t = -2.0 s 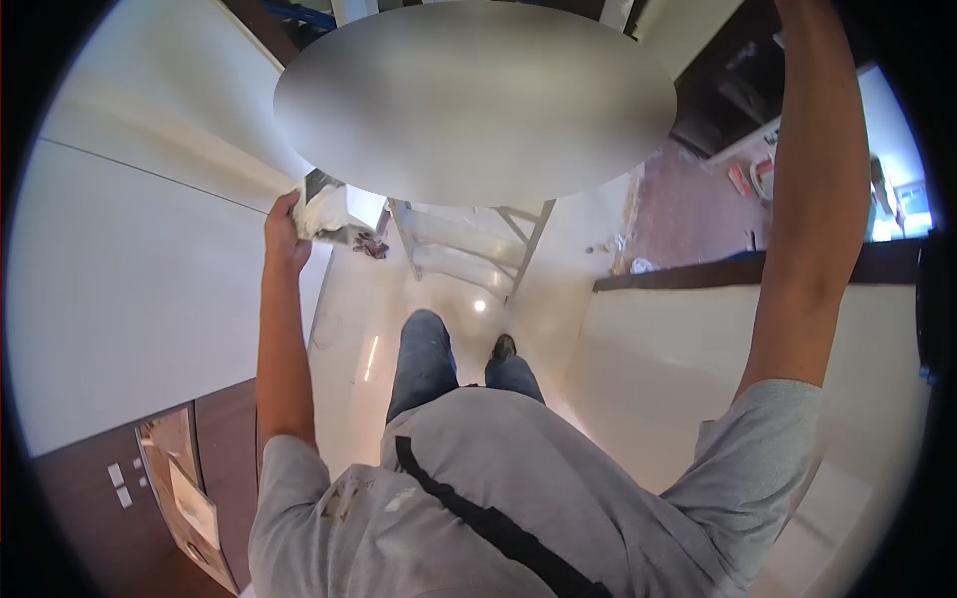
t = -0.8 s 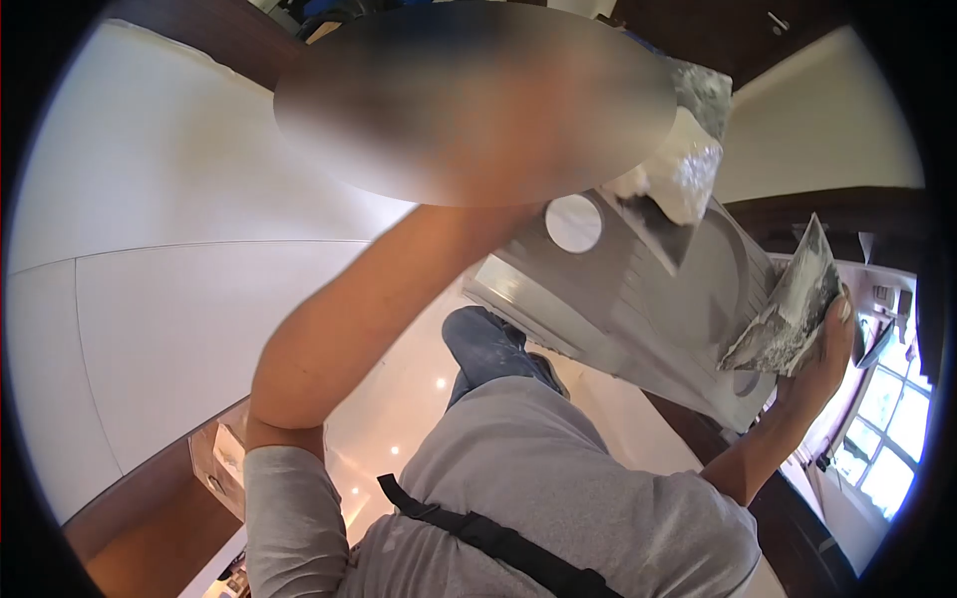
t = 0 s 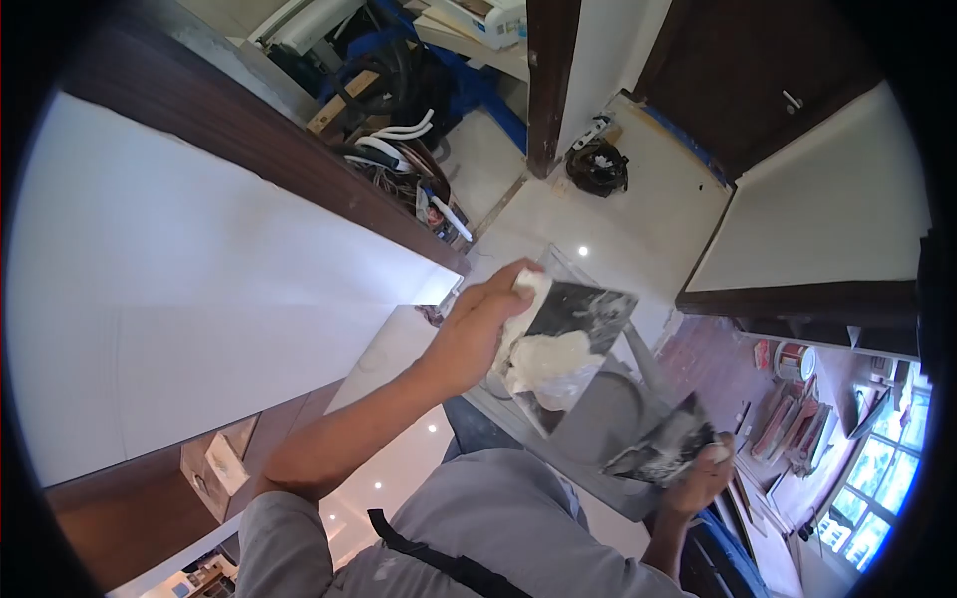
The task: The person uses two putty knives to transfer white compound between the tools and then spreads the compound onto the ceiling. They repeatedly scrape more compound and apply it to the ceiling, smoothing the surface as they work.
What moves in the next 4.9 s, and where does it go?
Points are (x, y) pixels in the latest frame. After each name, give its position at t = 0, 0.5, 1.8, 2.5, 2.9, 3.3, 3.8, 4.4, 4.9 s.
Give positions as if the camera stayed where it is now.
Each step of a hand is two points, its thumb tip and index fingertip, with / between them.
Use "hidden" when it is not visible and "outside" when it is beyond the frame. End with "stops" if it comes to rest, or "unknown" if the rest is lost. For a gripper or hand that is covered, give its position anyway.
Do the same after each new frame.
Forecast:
steel putty knife with thick white grip: (561, 344) (552, 345) (432, 408) (54, 311) (67, 293) hidden hidden hidden hidden
compound-smeared steel putty knife: (670, 448) (693, 413) (672, 377) (673, 379) (747, 250) (776, 12) hidden hidden hidden
left hand: (525, 295)/(546, 284) (515, 298)/(539, 284) (362, 295)/(422, 323) unknown
right hand: (713, 447)/(705, 441) (733, 423)/(710, 418) (717, 377)/(713, 395) (712, 365)/(699, 374) (772, 258)/(752, 236) (823, 66)/(772, 40) unknown

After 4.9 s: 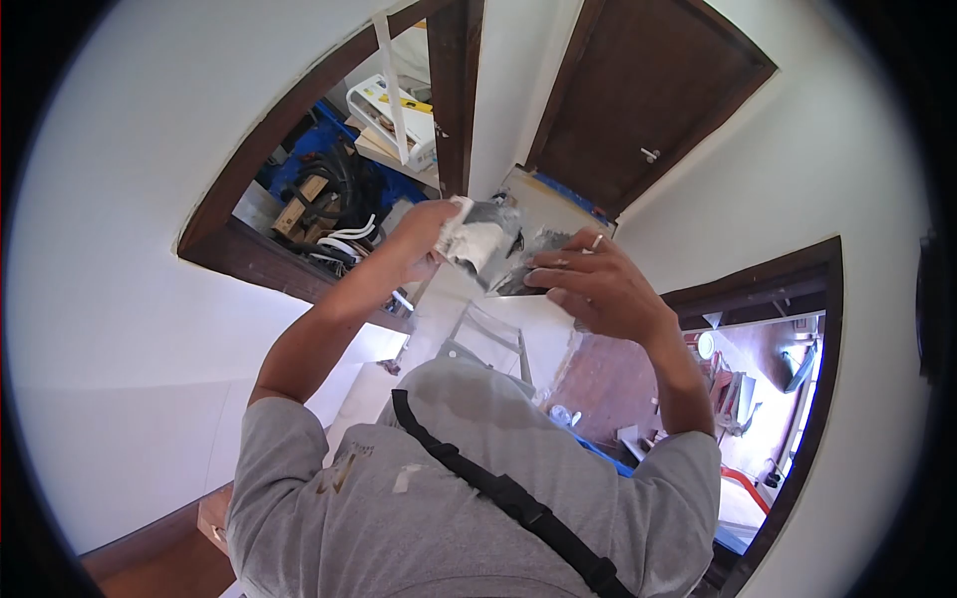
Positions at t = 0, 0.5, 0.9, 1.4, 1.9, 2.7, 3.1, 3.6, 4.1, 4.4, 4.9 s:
steel putty knife with thick white grip: (481, 241) (271, 178) (194, 149) stops
compound-smeared steel putty knife: (534, 265) (614, 95) hidden hidden hidden hidden hidden hidden hidden hidden hidden
left hand: (455, 204)/(470, 210) (245, 136)/(274, 134) (176, 107)/(203, 111) (174, 98)/(200, 97) (174, 99)/(197, 102) (168, 101)/(195, 99) stops
right hand: (555, 292)/(538, 272) (686, 112)/(636, 81) unknown

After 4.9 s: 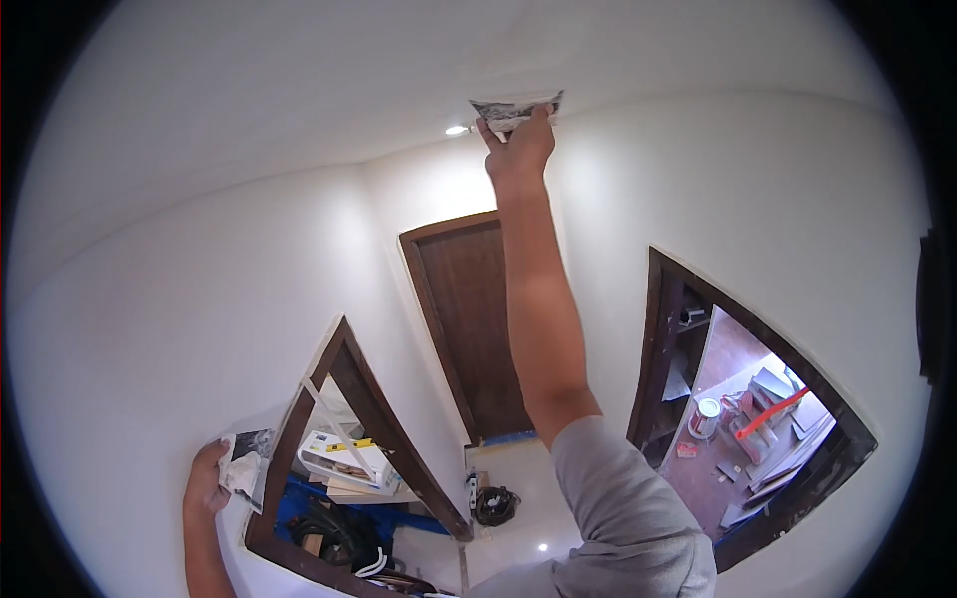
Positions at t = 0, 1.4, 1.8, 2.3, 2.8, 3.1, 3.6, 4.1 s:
steel putty knife with thick white grip: (247, 466) (245, 470) (245, 469) (245, 469) (247, 467) (246, 469) (286, 487) (399, 481)
compound-smeared steel putty knife: (516, 112) outside (609, 15) hidden hidden outside (526, 72) (503, 296)
left hand: (223, 440)/(239, 440) (221, 443)/(235, 443) (221, 445)/(235, 446) (220, 448)/(236, 445) (221, 448)/(236, 445) (222, 446)/(235, 446) (253, 458)/(273, 455) (367, 483)/(373, 474)

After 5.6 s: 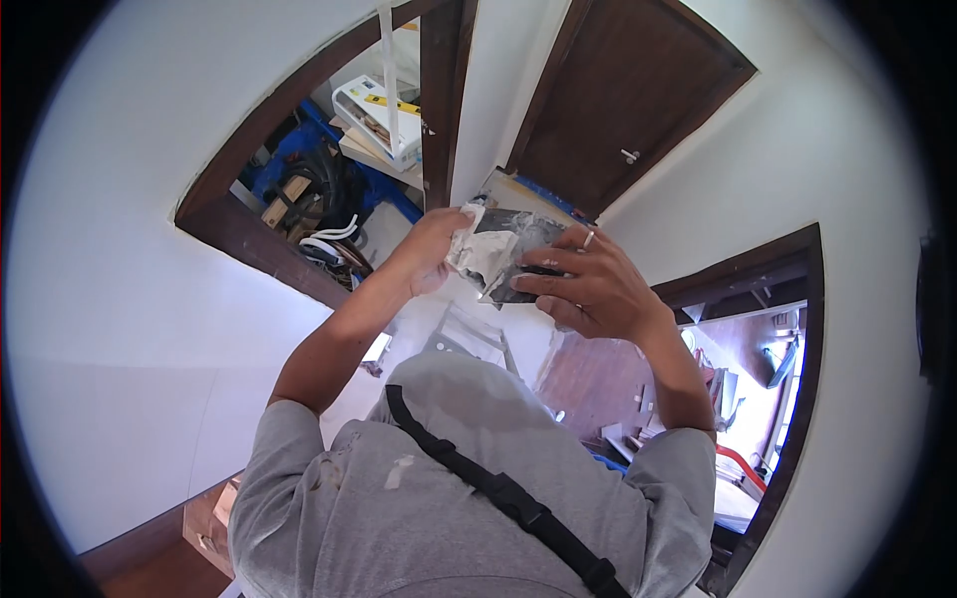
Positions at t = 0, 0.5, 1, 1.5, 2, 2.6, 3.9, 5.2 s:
steel putty knife with thick white grip: (486, 250) (360, 173) (278, 135) (280, 125) (286, 120) (298, 109) (278, 137) (289, 128)
compound-smeared steel putty knife: (531, 257) (646, 219) hidden hidden hidden hidden hidden hidden
left hand: (469, 218)/(487, 218) (329, 147)/(349, 142) (251, 106)/(273, 99) (246, 110)/(276, 110) (248, 111)/(278, 115) (251, 112)/(281, 116) (252, 118)/(274, 112) (259, 116)/(281, 118)
right hand: (548, 296)/(528, 286) (701, 245)/(670, 210) unknown

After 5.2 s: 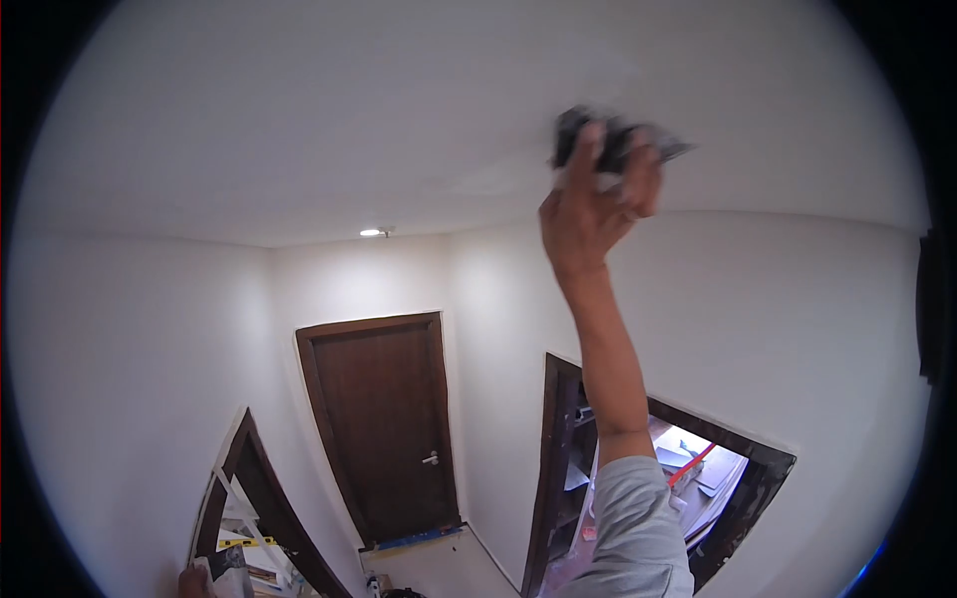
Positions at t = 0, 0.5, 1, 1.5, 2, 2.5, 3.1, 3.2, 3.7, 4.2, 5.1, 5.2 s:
steel putty knife with thick white grip: (224, 574) (225, 575) (226, 577) (227, 579) (225, 573) (224, 572) (227, 583) (228, 583) outside (387, 589) outside outside
compound-smeared steel putty knife: (610, 145) (756, 125) (508, 173) (460, 202) (621, 222) (737, 148) (500, 203) (489, 206) (441, 459) (438, 547) (424, 566) (407, 585)
left hand: (199, 568)/(212, 568) (200, 570)/(215, 573) (200, 574)/(216, 575) (202, 567)/(212, 569) (201, 570)/(215, 572) (199, 571)/(212, 574) (198, 572)/(203, 567) (201, 573)/(206, 567) (241, 592)/(252, 589) (363, 593)/(370, 587) outside/(376, 597) outside
right hand: (585, 163)/(588, 126) (713, 140)/(767, 102) (488, 184)/(482, 163) (447, 212)/(439, 199) (594, 238)/(619, 205) (706, 165)/(739, 120) (487, 215)/(477, 199) (480, 221)/(469, 203) (458, 467)/(451, 457) (467, 550)/(451, 550) (430, 566)/(420, 568) (419, 581)/(412, 584)

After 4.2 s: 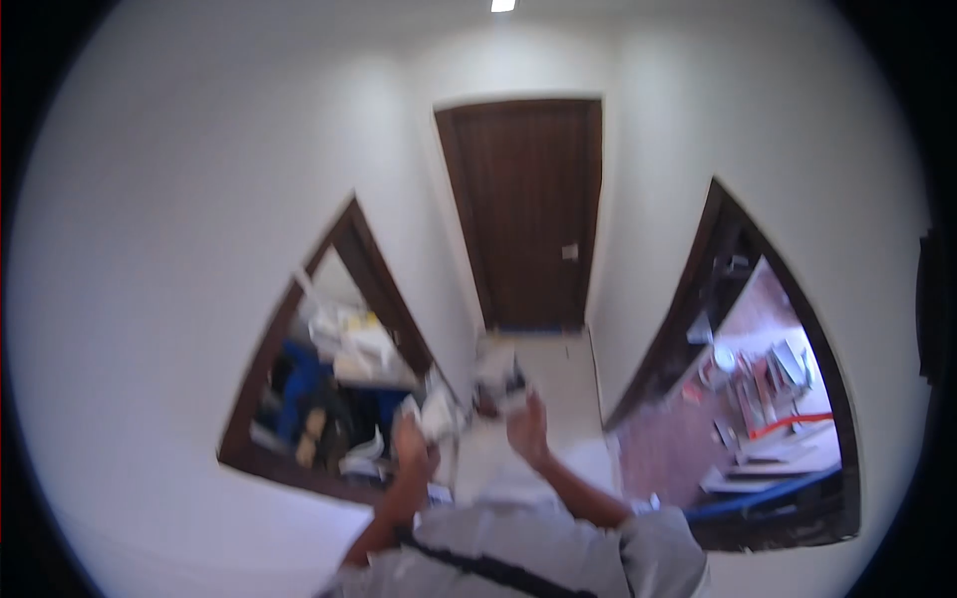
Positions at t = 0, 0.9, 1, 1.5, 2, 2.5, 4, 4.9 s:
steel putty knife with thick white grip: (434, 413) (435, 432) (435, 438) (430, 460) (423, 448) (404, 451) (407, 447) (304, 442)
compound-smeared steel putty knife: (501, 381) (473, 402) (450, 417) (448, 472) (446, 422) (453, 438) (420, 437) (439, 331)
left hand: (407, 413)/(419, 406) (409, 422)/(421, 419) (415, 424)/(425, 424) (428, 441)/(429, 447) (400, 446)/(409, 442) (384, 456)/(391, 447) (384, 427)/(394, 423) (280, 435)/(294, 422)
right hand: (529, 397)/(515, 389) (478, 405)/(470, 402) (462, 416)/(458, 416) (449, 445)/(438, 459) (466, 415)/(447, 412) (464, 420)/(452, 423) (452, 450)/(428, 449) (473, 310)/(444, 311)

